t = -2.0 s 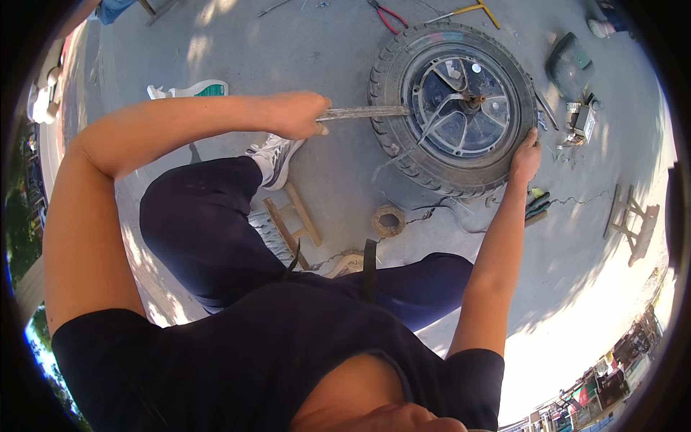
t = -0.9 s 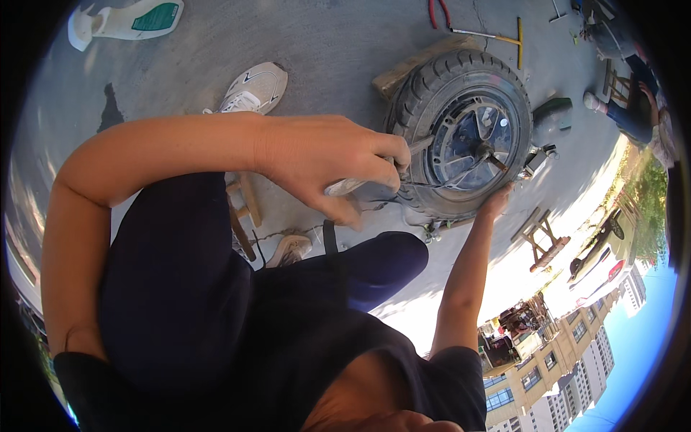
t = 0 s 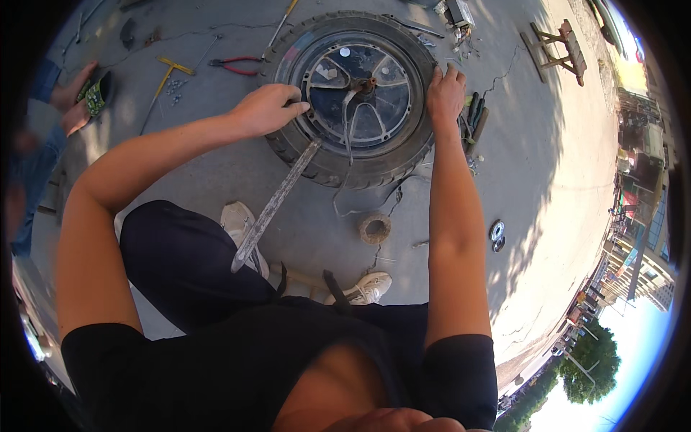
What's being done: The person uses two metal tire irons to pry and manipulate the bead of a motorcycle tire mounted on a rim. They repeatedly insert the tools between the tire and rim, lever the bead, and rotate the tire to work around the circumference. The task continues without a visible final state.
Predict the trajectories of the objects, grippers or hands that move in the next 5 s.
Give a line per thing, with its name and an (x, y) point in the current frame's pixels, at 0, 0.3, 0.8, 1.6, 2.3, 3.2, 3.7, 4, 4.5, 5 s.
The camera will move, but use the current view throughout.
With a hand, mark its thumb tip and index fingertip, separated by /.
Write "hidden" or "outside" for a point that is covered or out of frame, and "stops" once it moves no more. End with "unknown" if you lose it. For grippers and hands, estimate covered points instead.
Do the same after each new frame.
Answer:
wide flat tire iron: (275, 202) (275, 202) (275, 202) (275, 202) (275, 202) (361, 214) (359, 208) (354, 206) (354, 195) (345, 191)
left hand: (307, 106)/(292, 106) (272, 67)/(251, 33) (273, 66)/(255, 74) (292, 23)/(275, 28) (261, 53)/(243, 60) (319, 49)/(313, 26) (308, 38)/(310, 19) (306, 39)/(309, 21) (307, 36)/(309, 17) (303, 37)/(304, 20)
right hand: (439, 67)/(452, 67) (353, 160)/(340, 178) (320, 183)/(304, 182) (359, 159)/(349, 175) (402, 132)/(399, 147) (357, 233)/(369, 223) (349, 243)/(369, 224) stops

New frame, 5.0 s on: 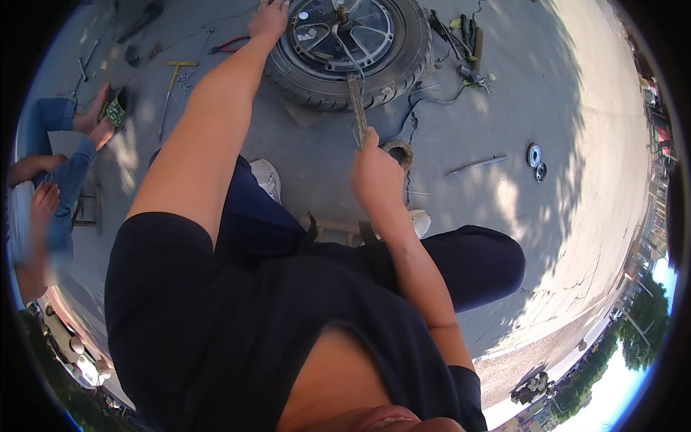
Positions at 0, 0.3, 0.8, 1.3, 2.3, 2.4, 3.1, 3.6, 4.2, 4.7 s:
wide flat tire iron: (361, 122) (362, 123) (327, 109) (292, 117) (325, 118) (326, 117) (358, 107) (380, 99) (361, 89) (352, 85)
slim silver tire iron: (476, 164) (476, 164) (476, 164) (469, 157) (439, 96) (436, 91) (434, 83) (440, 83) (432, 81) (431, 78)
left hand: outside outside (270, 18)/(259, 14) (359, 133)/(356, 144) (381, 139)/(376, 139) (382, 140)/(379, 141) (394, 137)/(388, 143) (400, 126)/(393, 139) (387, 116)/(382, 125) (381, 118)/(377, 124)
right hand: (365, 160)/(378, 130) (358, 154)/(375, 132) (489, 162)/(493, 160) (484, 165)/(484, 160) (466, 131)/(461, 113) (463, 122)/(457, 103) (456, 113)/(450, 92) (459, 110)/(460, 98) (448, 103)/(453, 105) (449, 102)/(449, 103)

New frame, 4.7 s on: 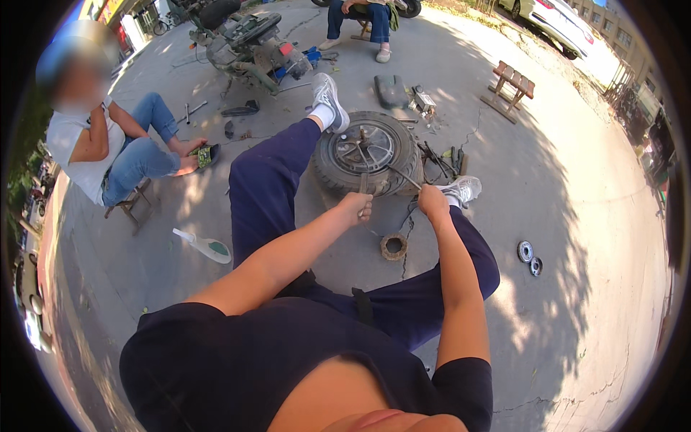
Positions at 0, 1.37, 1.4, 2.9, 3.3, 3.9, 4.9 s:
wide flat tire iron: (363, 194) (355, 216) (355, 214) (356, 217) (353, 214) (350, 209) (350, 200)
left hand: (371, 196)/(368, 199) (371, 207)/(366, 211) (371, 205)/(366, 210) (371, 210)/(365, 213) (371, 207)/(365, 211) (370, 205)/(363, 208) (367, 201)/(363, 204)
right hand: (421, 191)/(424, 194) (419, 205)/(422, 201) (419, 204)/(422, 199) (419, 208)/(422, 202) (419, 208)/(422, 202) (415, 206)/(419, 201) (412, 203)/(417, 205)

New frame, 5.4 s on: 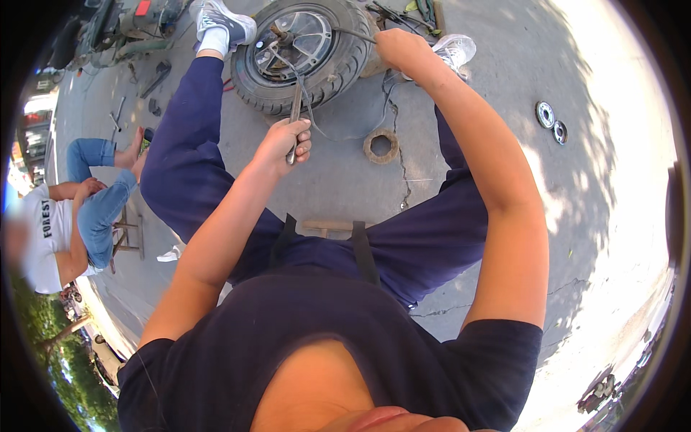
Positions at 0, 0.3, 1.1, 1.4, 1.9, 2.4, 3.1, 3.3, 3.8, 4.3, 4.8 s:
wide flat tire iron: (295, 119) (296, 116) (294, 88) (293, 89) (293, 91) (291, 94) (286, 109) (286, 119) (301, 115) (308, 113) (366, 32)
slim silver tire iron: (369, 39) (379, 40) (380, 14) (380, 13) (381, 14) (380, 15) (382, 15) (377, 8) (412, 28) (374, 85) (371, 100)
left hand: (309, 119)/(302, 127) (308, 124)/(307, 128) (301, 134)/(303, 136) (302, 130)/(302, 135) (302, 130)/(301, 137) (304, 132)/(302, 138) (308, 129)/(307, 134) (306, 125)/(305, 128) (317, 111)/(310, 118) (324, 104)/(325, 117) (247, 98)/(254, 106)
right hand: (385, 48)/(386, 48) (392, 49)/(390, 43) (406, 10)/(408, 8) (408, 10)/(409, 6) (408, 11)/(409, 6) (409, 11)/(412, 9) (412, 12)/(416, 10) (405, 2)/(412, 0) (443, 56)/(438, 65) (376, 108)/(375, 116) (357, 124)/(356, 132)

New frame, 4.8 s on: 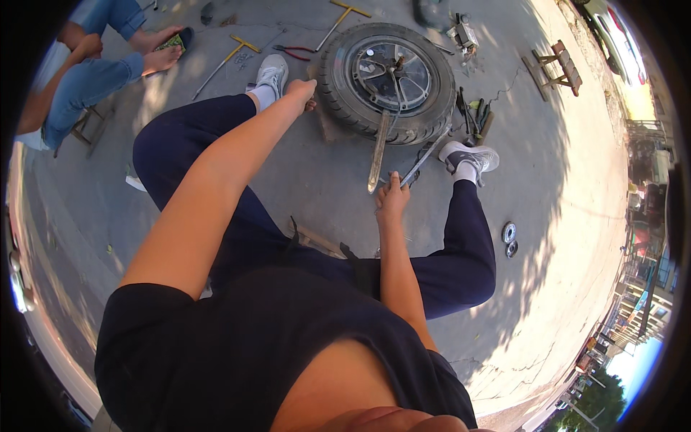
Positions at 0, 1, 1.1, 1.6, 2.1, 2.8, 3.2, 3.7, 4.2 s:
wide flat tire iron: (378, 152) (378, 152) (378, 152) (378, 152) (378, 152) (378, 152) (378, 152) (378, 152) (470, 133)
slim silver tire iron: (419, 163) (437, 147) (443, 139) (456, 133) (460, 100) (479, 157) (372, 187) (304, 110) (300, 63)
left hand: (315, 79)/(312, 89) (357, 34)/(345, 36) (354, 37)/(344, 42) (343, 41)/(328, 52) (326, 75)/(319, 72) (332, 76)/(321, 73) (350, 165)/(343, 161) (286, 121)/(289, 119) (285, 56)/(281, 62)
right hand: (396, 172)/(391, 177) (421, 146)/(414, 143) (424, 143)/(415, 143) (436, 140)/(428, 141) (449, 108)/(446, 113) (469, 158)/(461, 157) (366, 187)/(358, 186) (307, 119)/(304, 120) (488, 144)/(495, 139)

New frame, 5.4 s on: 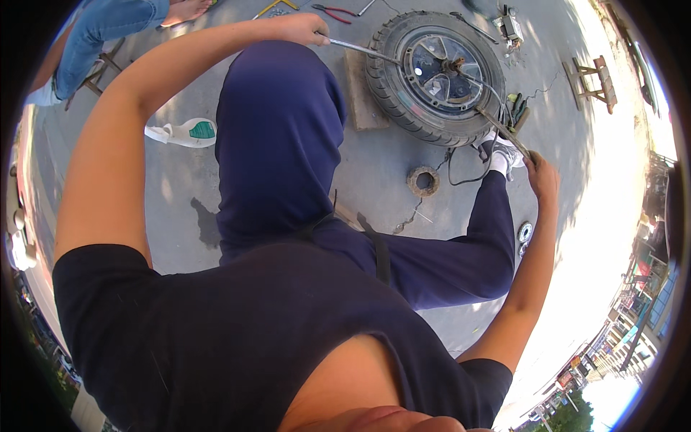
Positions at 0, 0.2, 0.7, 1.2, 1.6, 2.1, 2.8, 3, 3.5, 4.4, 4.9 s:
slim silver tire iron: (352, 48) (353, 47) (352, 50) (346, 58) (346, 59) (342, 66) (355, 35) (359, 30) (358, 22) (346, 32) (356, 34)
left hand: (327, 41)/(324, 39) (324, 45)/(320, 43) (322, 52)/(314, 49) (322, 61)/(307, 61) (321, 63)/(302, 64) (314, 70)/(299, 70) (331, 34)/(311, 32) (339, 28)/(319, 26) (331, 17)/(316, 13) (317, 27)/(304, 27) (326, 31)/(311, 31)
right hand: (526, 158)/(530, 152) (526, 158)/(531, 153) (527, 158)/(531, 154) (520, 158)/(523, 150) (519, 157)/(522, 149) (518, 159)/(522, 153) stops

